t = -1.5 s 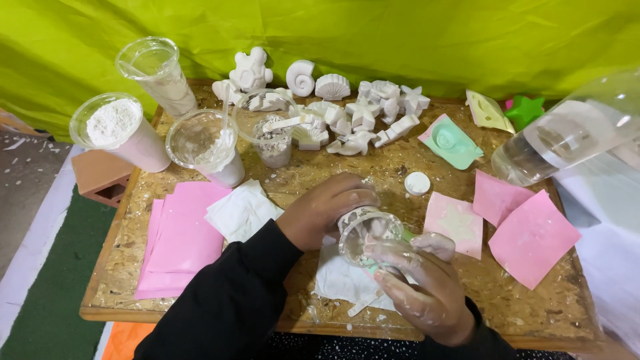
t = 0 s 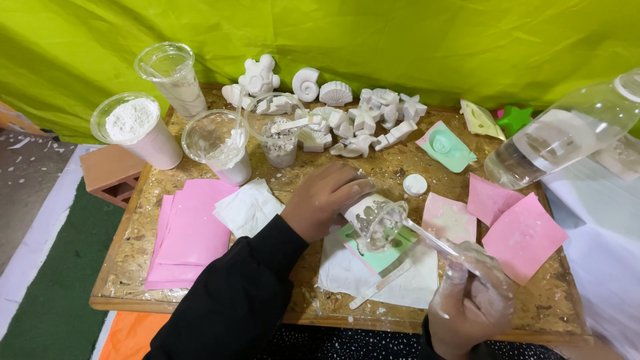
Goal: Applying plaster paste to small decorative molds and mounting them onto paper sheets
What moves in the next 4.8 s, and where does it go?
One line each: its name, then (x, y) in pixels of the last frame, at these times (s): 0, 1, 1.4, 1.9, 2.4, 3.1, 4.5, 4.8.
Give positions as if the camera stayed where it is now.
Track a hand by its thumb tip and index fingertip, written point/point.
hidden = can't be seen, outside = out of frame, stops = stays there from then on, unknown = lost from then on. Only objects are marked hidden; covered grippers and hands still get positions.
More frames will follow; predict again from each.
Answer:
small clear plaster cup: (375, 219) (338, 171) (332, 175) (325, 171) stops
clear plastic spoon: (430, 239) (425, 233) (403, 238) (379, 231) (374, 226) (375, 234) (372, 229) (374, 227)
plaster-coated wooden stick: (290, 125) (290, 125) (290, 125) (290, 125) (290, 125) (295, 123) (415, 270) (406, 265)
left hand: (353, 199)/(371, 184) (356, 200)/(341, 143) (353, 188)/(329, 132) (379, 240)/(384, 209) (378, 236)/(381, 225) (385, 244)/(381, 235) (385, 230)/(378, 219) (384, 231)/(382, 216)
right hand: (460, 261)/(466, 261) (468, 240)/(485, 222) (435, 251)/(444, 233) (395, 243)/(396, 230) (416, 291)/(408, 280) (331, 141)/(301, 110) (427, 287)/(419, 264) (420, 277)/(417, 263)

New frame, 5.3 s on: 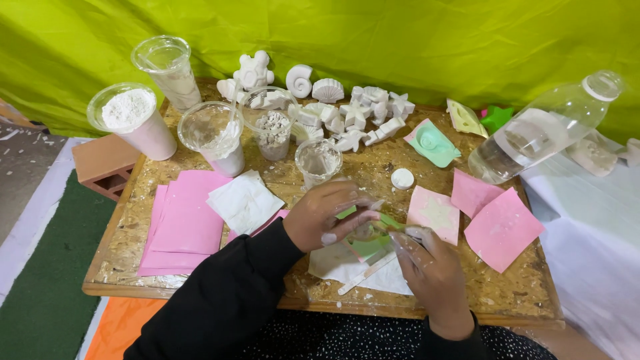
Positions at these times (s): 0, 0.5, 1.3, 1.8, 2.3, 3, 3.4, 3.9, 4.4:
clear plastic spoon: (366, 216) (366, 217) (364, 213) (364, 211) (363, 209) (362, 209) (362, 206) (363, 207) (359, 202)
left hand: (375, 217)/(375, 202) (374, 221)/(376, 206) (374, 216)/(373, 204) (372, 214)/(374, 199) (373, 212)/(372, 200) (373, 214)/(372, 201) (370, 212)/(370, 198) (369, 211)/(369, 198) (363, 202)/(364, 198)
right hand: (396, 242)/(395, 232) (396, 245)/(396, 233) (400, 247)/(393, 240) (412, 242)/(403, 236) (414, 238)/(398, 232) (422, 233)/(407, 231) (421, 238)/(408, 234) (432, 255)/(417, 242) (424, 249)/(410, 234)

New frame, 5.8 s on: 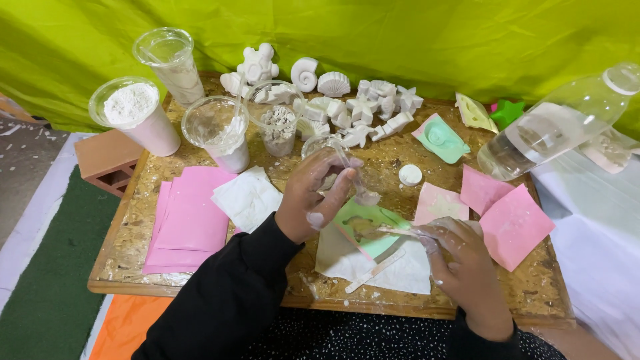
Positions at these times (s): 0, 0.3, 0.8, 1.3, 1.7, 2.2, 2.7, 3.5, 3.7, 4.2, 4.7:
clear plastic spoon: (353, 176) (326, 154) (320, 150) (324, 156) stops
plaster-coated wooden stick: (399, 231) (403, 233) (410, 234) (409, 236) (392, 234) (394, 231) (345, 162) stops
left hand: (352, 170)/(354, 178) (315, 147)/(320, 135) (311, 138)/(316, 127) (315, 141)/(311, 118) (347, 196)/(340, 194) (336, 227)/(314, 223) (336, 216)/(330, 224) (348, 221)/(325, 231) (344, 228)/(319, 241) (345, 234)/(317, 247) (341, 214)/(340, 211)
right hand: (425, 240)/(416, 227) (427, 246)/(420, 232) (431, 247)/(425, 231) (436, 249)/(428, 238) (408, 246)/(396, 233) (416, 242)/(410, 230) (358, 169)/(352, 145) (407, 227)/(421, 213) (394, 224)/(404, 223) (398, 225)/(413, 223) (380, 265)/(393, 242)

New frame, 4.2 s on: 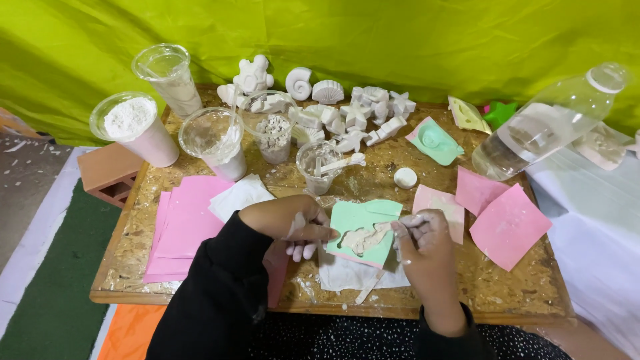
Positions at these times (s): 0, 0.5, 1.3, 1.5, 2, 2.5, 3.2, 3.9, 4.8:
left hand: (340, 238)/(312, 252) (337, 219)/(336, 215) (333, 248)/(329, 241) (336, 249)/(329, 240) (334, 251)/(330, 242) (333, 246)/(330, 239) (331, 242)/(328, 236) (331, 236)/(330, 225) (333, 237)/(330, 226)
right hand: (393, 228)/(408, 225) (375, 268)/(389, 245) (385, 244)/(387, 246) (398, 247)/(411, 238) (390, 245)/(404, 239) (388, 241)/(403, 235) (391, 242)/(397, 230) (393, 239)/(373, 225) (375, 248)/(355, 227)

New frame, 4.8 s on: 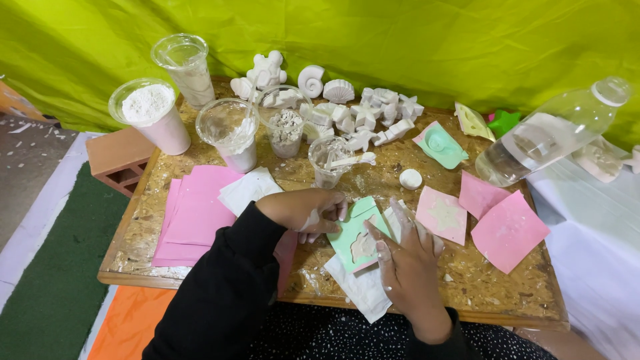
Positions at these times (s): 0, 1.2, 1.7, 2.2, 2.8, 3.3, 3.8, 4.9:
green dolphin mold: (360, 236) (370, 236) (365, 234) (363, 228) (366, 219) (365, 220) (359, 226) (357, 229)
left hand: (341, 232)/(338, 222) (345, 232)/(340, 226) (342, 230)/(336, 223) (341, 224)/(333, 219) (339, 215)/(334, 211) (338, 216)/(333, 213) (335, 223)/(324, 215) (337, 223)/(323, 216)
right hand: (382, 244)/(362, 224) (406, 249)/(416, 238) (398, 246)/(405, 241) (396, 243)/(401, 244) (402, 229)/(407, 230) (400, 227)/(406, 228) (389, 232)/(395, 234) (455, 234)/(466, 228)

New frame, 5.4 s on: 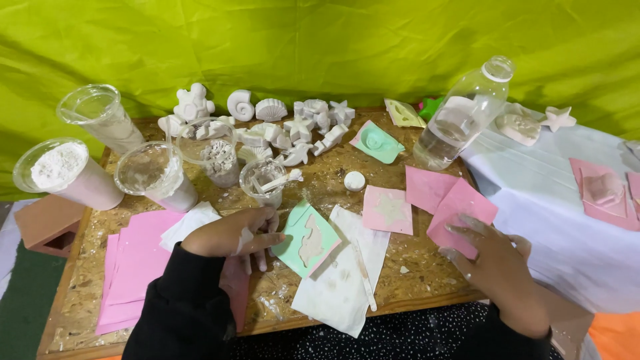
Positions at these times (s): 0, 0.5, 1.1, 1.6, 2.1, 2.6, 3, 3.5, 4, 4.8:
green dolphin mold: (307, 241) (307, 240) (307, 240) (309, 241) (309, 240) (309, 240) (316, 232) (311, 213) (279, 222) (341, 191)
pink star mold: (388, 210) (388, 210) (388, 210) (393, 204) (397, 198) (401, 192) (510, 177) (608, 146) (548, 161) (592, 155)
pink paper square: (428, 188) (434, 183) (394, 198) (380, 204) (380, 204) (394, 180) (504, 167) (604, 146) (552, 158) (587, 155)
left hand: (287, 238)/(272, 236) (282, 240)/(273, 243) (283, 239)/(274, 242) (283, 237)/(277, 241) (285, 240)/(279, 243) (286, 239)/(281, 241) (296, 230)/(286, 231) (290, 211)/(283, 207) (261, 217)/(260, 208) (327, 191)/(324, 187)
right hand: (446, 249)/(446, 232) (422, 210)/(418, 197) (416, 214)/(412, 208) (392, 230)/(381, 209) (393, 231)/(379, 204) (419, 199)/(410, 207) (535, 173)/(528, 167) (629, 147)/(633, 144) (560, 158)/(605, 145) (455, 198)/(451, 167)

